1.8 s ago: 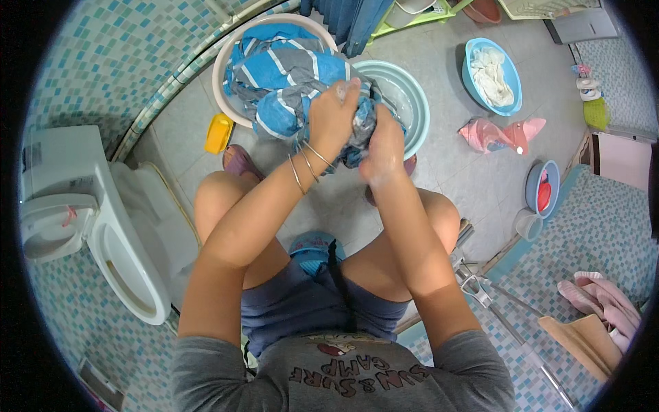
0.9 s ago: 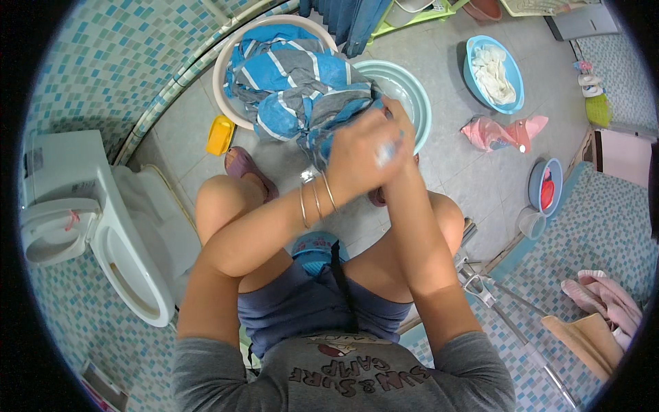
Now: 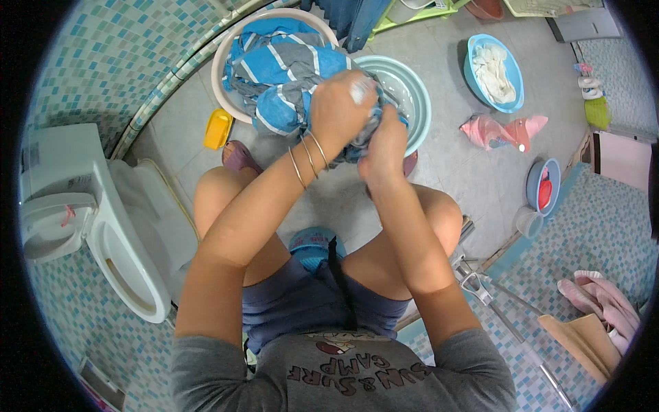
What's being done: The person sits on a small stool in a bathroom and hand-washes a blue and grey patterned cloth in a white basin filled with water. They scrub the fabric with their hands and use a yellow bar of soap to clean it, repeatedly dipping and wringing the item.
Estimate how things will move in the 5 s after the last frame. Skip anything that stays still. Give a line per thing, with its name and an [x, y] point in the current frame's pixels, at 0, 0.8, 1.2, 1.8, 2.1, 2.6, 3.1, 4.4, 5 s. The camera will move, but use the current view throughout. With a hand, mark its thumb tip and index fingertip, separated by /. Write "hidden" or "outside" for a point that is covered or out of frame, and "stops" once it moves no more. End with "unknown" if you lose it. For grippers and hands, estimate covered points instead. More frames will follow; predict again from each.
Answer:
blue and grey striped cloth: [295, 82] [295, 83] [290, 87] [332, 103] [328, 103] [330, 101] [328, 105] [304, 84] [294, 86]
left hand: [380, 96]/[368, 100] [373, 91]/[366, 96] [356, 64]/[345, 77] [385, 151]/[386, 168] [387, 151]/[395, 169] [335, 94]/[342, 97] [338, 90]/[318, 78] [387, 119]/[379, 102] [365, 81]/[350, 83]
right hand: [384, 104]/[370, 106] [385, 99]/[371, 97] [395, 92]/[372, 86] [453, 91]/[431, 105] [452, 92]/[432, 113] [417, 93]/[425, 113] [384, 115]/[391, 112] [383, 92]/[370, 95] [378, 87]/[355, 96]

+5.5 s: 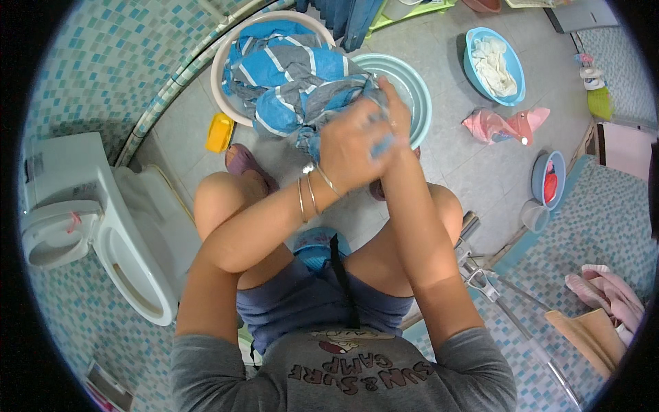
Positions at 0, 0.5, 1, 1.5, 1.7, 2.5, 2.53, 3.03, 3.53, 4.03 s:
blue and grey striped cloth: [299, 88] [294, 87] [284, 88] [301, 83] [291, 73] [308, 56] [312, 59] [306, 62] [299, 58] [290, 60]
left hand: [390, 124]/[375, 119] [381, 116]/[368, 111] [360, 81]/[349, 88] [384, 95]/[372, 97] [371, 76]/[359, 83] [359, 84]/[350, 87] [367, 92]/[358, 96] [379, 104]/[365, 105] [361, 81]/[349, 85] [360, 77]/[349, 79]
right hand: [369, 92]/[368, 93] [373, 94]/[355, 99] [370, 94]/[350, 102] [370, 72]/[351, 81] [370, 81]/[349, 91] [360, 88]/[347, 97] [363, 86]/[350, 95] [361, 91]/[356, 88] [352, 89]/[345, 86] [356, 79]/[341, 87]

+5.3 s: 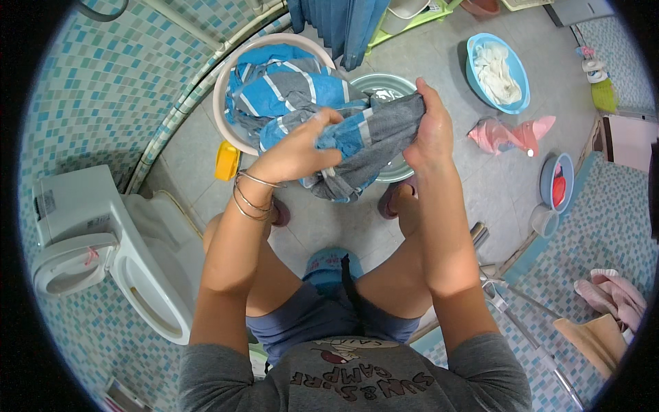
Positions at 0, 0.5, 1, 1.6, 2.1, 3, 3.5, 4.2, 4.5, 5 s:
blue and grey striped cloth: [314, 107] [316, 110] [317, 113] [294, 113] [295, 111] [288, 111] [277, 117] [276, 112] [297, 107] [314, 116]
left hand: [335, 153]/[337, 122] [305, 107]/[311, 104] [280, 87]/[286, 79] [363, 105]/[354, 97] [376, 126]/[363, 128] [365, 124]/[357, 129] [332, 93]/[328, 104] [348, 108]/[332, 102] [355, 146]/[344, 125] [291, 82]/[292, 73]
right hand: [421, 80]/[408, 89] [375, 109]/[386, 88] [372, 113]/[371, 113] [376, 107]/[359, 103] [367, 112]/[354, 109] [355, 116]/[342, 119] [351, 115]/[334, 127] [355, 106]/[336, 111] [368, 88]/[354, 97] [346, 154]/[347, 144]

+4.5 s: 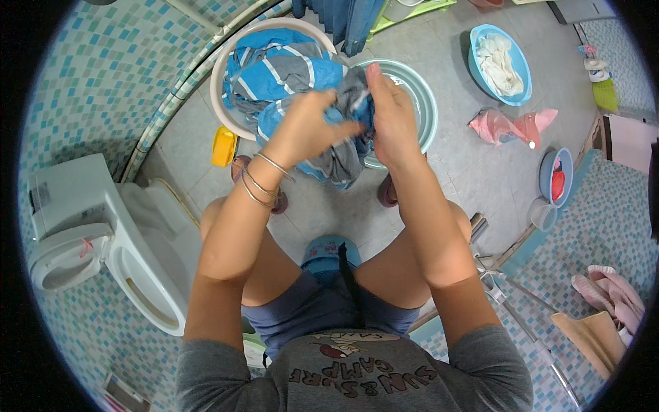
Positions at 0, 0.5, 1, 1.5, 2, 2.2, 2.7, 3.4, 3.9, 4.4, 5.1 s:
blue and grey striped cloth: [299, 88] [315, 99] [309, 90] [321, 94] [325, 100] [328, 102] [318, 98] [303, 92] [281, 99] [291, 94] [291, 96]
left hand: [358, 128]/[346, 107] [293, 62]/[294, 54] [370, 153]/[337, 56] [307, 85]/[311, 57] [329, 134]/[324, 81] [312, 135]/[306, 102] [304, 85]/[302, 67] [379, 131]/[398, 82] [346, 70]/[334, 60] [389, 124]/[374, 109] [394, 133]/[382, 130]
right hand: [373, 68]/[357, 79] [347, 138]/[348, 129] [410, 77]/[387, 72] [363, 135]/[385, 88] [408, 91]/[401, 93] [406, 98]/[397, 96] [380, 135]/[383, 110] [395, 90]/[371, 87] [370, 83]/[347, 88] [374, 79]/[364, 93] [372, 89]/[359, 95]

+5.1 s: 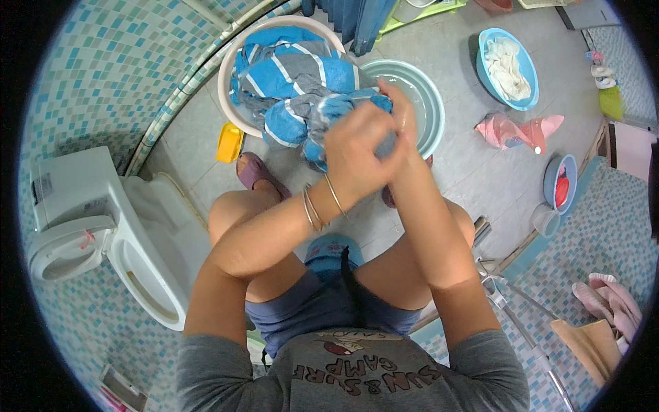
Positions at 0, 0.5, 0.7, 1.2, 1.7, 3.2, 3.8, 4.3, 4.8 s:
blue and grey striped cloth: [301, 93] [297, 92] [296, 89] [332, 99] [323, 104] [272, 91] [283, 92] [289, 94] [299, 88]
yellow bar of soap: [229, 143] [229, 143] [229, 143] hidden hidden [234, 136] [363, 100] [340, 74] [353, 63]
left hand: [403, 134]/[391, 130] [386, 117]/[369, 118] [381, 100]/[362, 102] [332, 63]/[324, 73] [275, 86]/[279, 61] [236, 147]/[224, 136] [376, 119]/[348, 71] [355, 87]/[324, 59] [358, 65]/[363, 68]
right hand: [382, 89]/[368, 95] [357, 99]/[346, 102] [377, 91]/[363, 95] [413, 66]/[395, 71] [388, 120]/[393, 99] [313, 123]/[316, 98] [372, 95]/[351, 97] [393, 85]/[369, 92] [392, 81]/[381, 92]

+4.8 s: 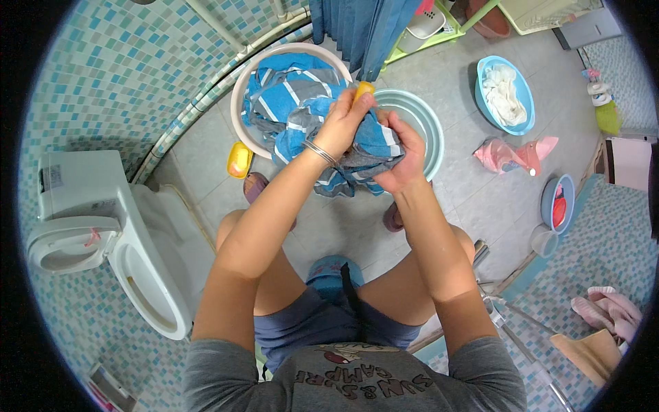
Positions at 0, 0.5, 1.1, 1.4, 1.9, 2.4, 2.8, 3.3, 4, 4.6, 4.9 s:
blue and grey striped cloth: [314, 113] [319, 114] [321, 119] [315, 122] [323, 116] [340, 120] [330, 128] [313, 124] [311, 124] [326, 123] [322, 122]
yellow bar of soap: [364, 94] [364, 123] [256, 76] [238, 74] [232, 76] [285, 103] [283, 103] [390, 131] [348, 109] [377, 115] [395, 120]
left hand: [367, 95]/[370, 98] [387, 157]/[383, 105] [290, 76]/[263, 57] [269, 80]/[246, 58] [262, 74]/[237, 61] [315, 117]/[295, 78] [311, 122]/[306, 91] [411, 157]/[385, 106] [366, 103]/[347, 116] [359, 95]/[368, 106] [410, 140]/[391, 95]
right hand: [397, 110]/[386, 120] [415, 112]/[389, 106] [373, 161]/[379, 146] [359, 157]/[363, 142] [402, 103]/[395, 104] [417, 114]/[429, 109] [407, 113]/[378, 111] [398, 120]/[366, 113] [399, 140]/[363, 122] [408, 134]/[371, 116] [410, 133]/[375, 117]

